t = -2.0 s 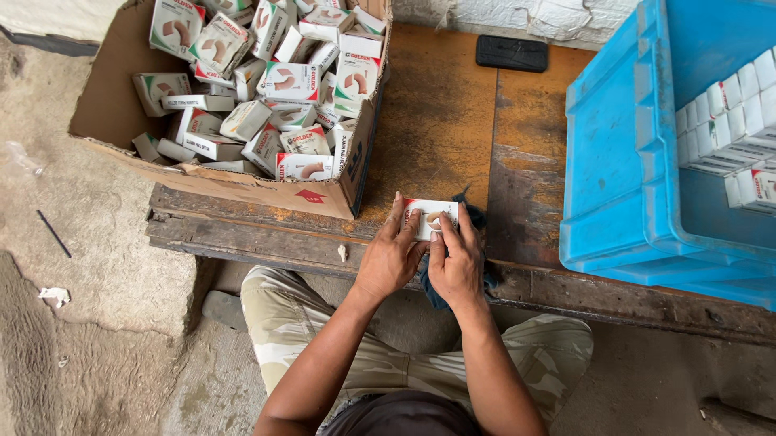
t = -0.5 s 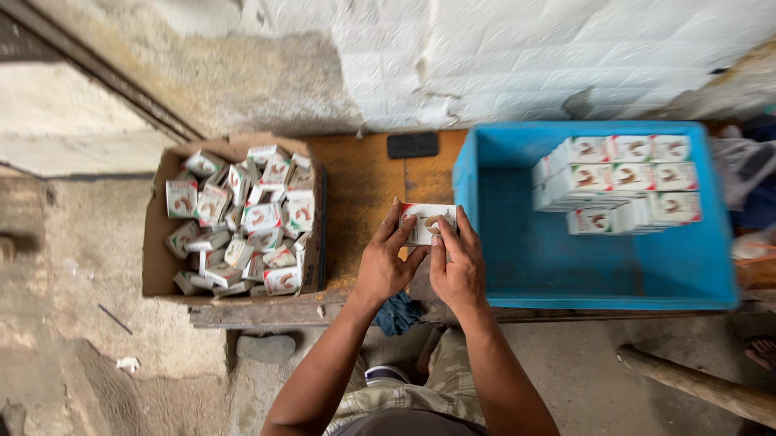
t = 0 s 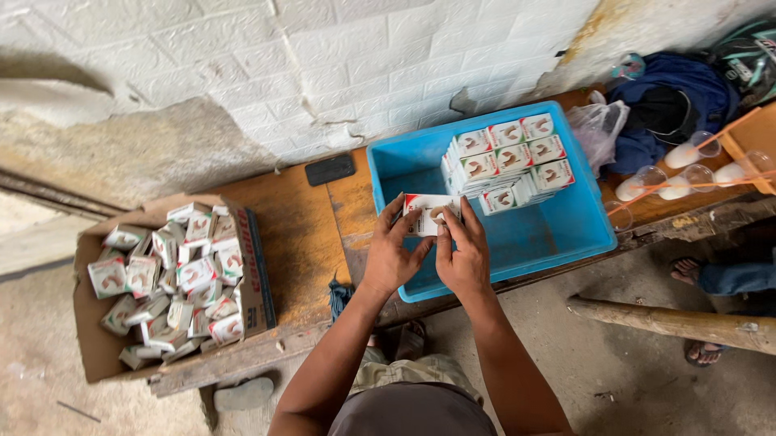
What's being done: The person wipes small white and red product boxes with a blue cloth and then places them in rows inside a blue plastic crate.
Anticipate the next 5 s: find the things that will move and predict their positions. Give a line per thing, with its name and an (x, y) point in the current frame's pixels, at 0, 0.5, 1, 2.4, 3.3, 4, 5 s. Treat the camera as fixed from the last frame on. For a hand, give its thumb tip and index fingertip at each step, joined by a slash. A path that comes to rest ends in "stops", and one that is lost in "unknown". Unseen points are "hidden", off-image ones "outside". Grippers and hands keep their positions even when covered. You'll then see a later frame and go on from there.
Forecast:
small white and red product box: (429, 214) (495, 200) (541, 169) (555, 171) (508, 198) (495, 213) (499, 205)
left hand: (431, 237)/(418, 211) (501, 216)/(494, 191) (571, 177)/(557, 155) (593, 175)/(587, 155) (522, 205)/(515, 190) (508, 216)/(495, 202) (511, 213)/(503, 199)
right hand: (443, 228)/(445, 208) (513, 209)/(519, 190) (582, 166)/(581, 148) (599, 178)/(603, 151) (538, 197)/(530, 181) (515, 212)/(512, 199) (522, 206)/(522, 204)

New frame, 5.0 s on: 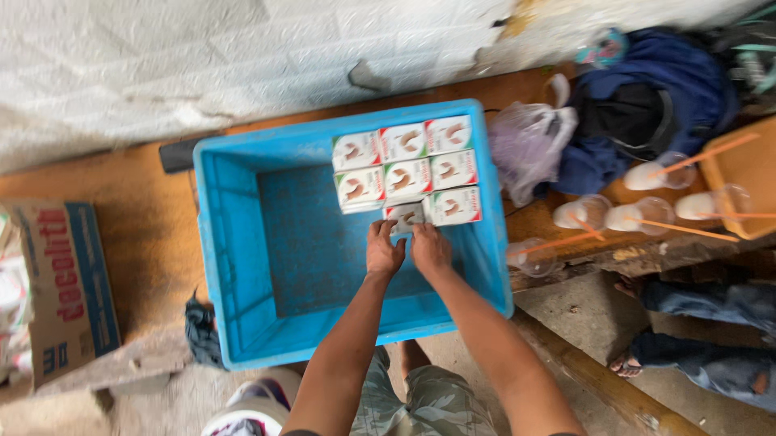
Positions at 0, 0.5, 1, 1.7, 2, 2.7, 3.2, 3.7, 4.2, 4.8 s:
small white and red product box: (405, 218) (398, 220) (410, 222) (402, 233) stops
left hand: (403, 241)/(395, 223) (408, 242)/(405, 226) (432, 239)/(428, 215) (469, 302)/(471, 284) (482, 336)/(482, 317) (450, 403)/(442, 385) (396, 434)/(385, 413) (266, 425)/(249, 404) outside outside
right hand: (415, 235)/(416, 232) (417, 232)/(415, 231) (433, 237)/(433, 233) (493, 310)/(499, 303) (500, 341)/(505, 337) (473, 396)/(478, 387) (432, 419)/(439, 403) (315, 391)/(325, 371) (70, 413)/(68, 395) outside

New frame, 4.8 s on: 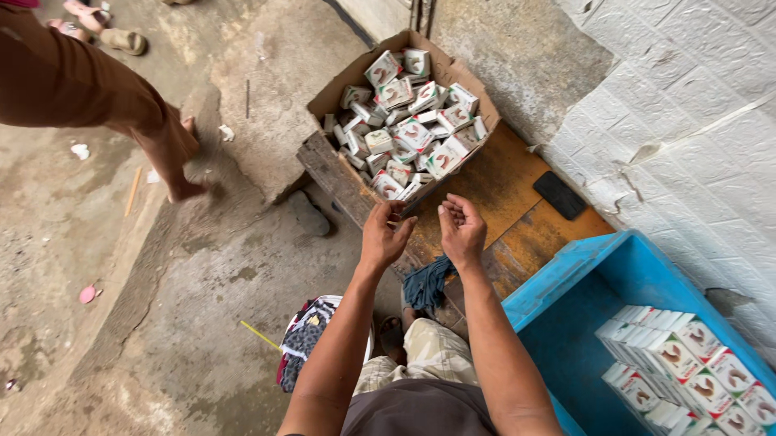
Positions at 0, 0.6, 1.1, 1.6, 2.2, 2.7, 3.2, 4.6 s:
small white and red product box: (412, 133) (412, 133) (412, 133) (414, 131) (417, 135) (416, 127) (467, 155) (471, 250)
left hand: (413, 220)/(403, 207) (424, 141)/(412, 126) (412, 128)/(411, 109) (413, 138)/(413, 121) (412, 145)/(413, 128) (410, 134)/(407, 114) (459, 165)/(457, 139) (461, 257)/(469, 240)
right hand: (442, 208)/(448, 196) (440, 139)/(450, 125) (423, 134)/(434, 123) (425, 121)/(429, 122) (419, 121)/(426, 128) (418, 115)/(431, 113) (469, 154)/(486, 150) (469, 254)/(482, 253)

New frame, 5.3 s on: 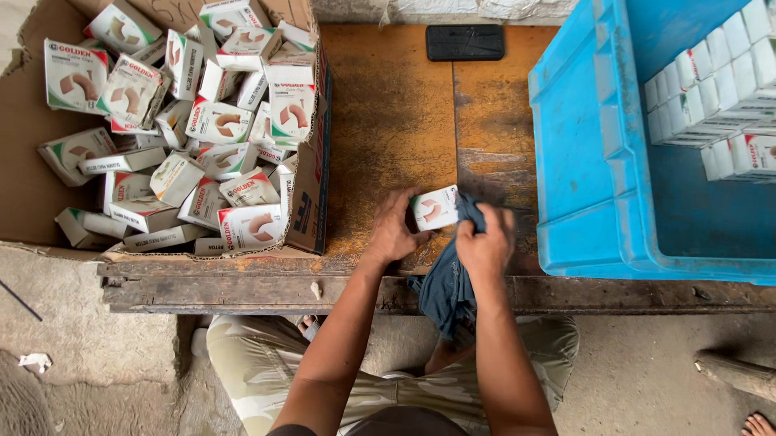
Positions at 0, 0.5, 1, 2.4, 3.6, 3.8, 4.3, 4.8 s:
dark blue cloth: (450, 276) (434, 275) (448, 276) (437, 280) stops
right hand: (471, 225)/(476, 208) (415, 222)/(418, 210) (447, 217)/(452, 208) (431, 239)/(425, 232) (421, 244)/(430, 223) (433, 222)/(450, 199) (411, 236)/(426, 210) (431, 236)/(440, 218)

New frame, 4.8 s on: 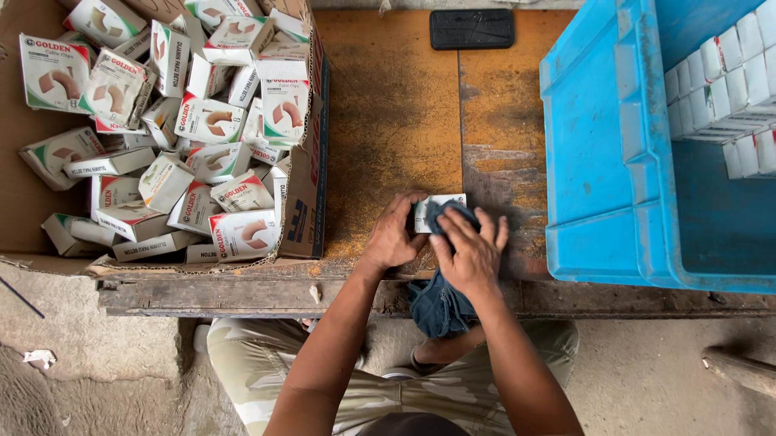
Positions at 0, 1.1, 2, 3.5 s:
small white and red product box: (439, 212) (439, 215) (444, 217) (454, 217)
left hand: (426, 234)/(428, 195) (425, 237)/(427, 199) (434, 235)/(425, 210) (421, 231)/(419, 222)
right hand: (433, 238)/(442, 218) (433, 232)/(445, 214) (482, 230)/(475, 217) (410, 253)/(420, 226)

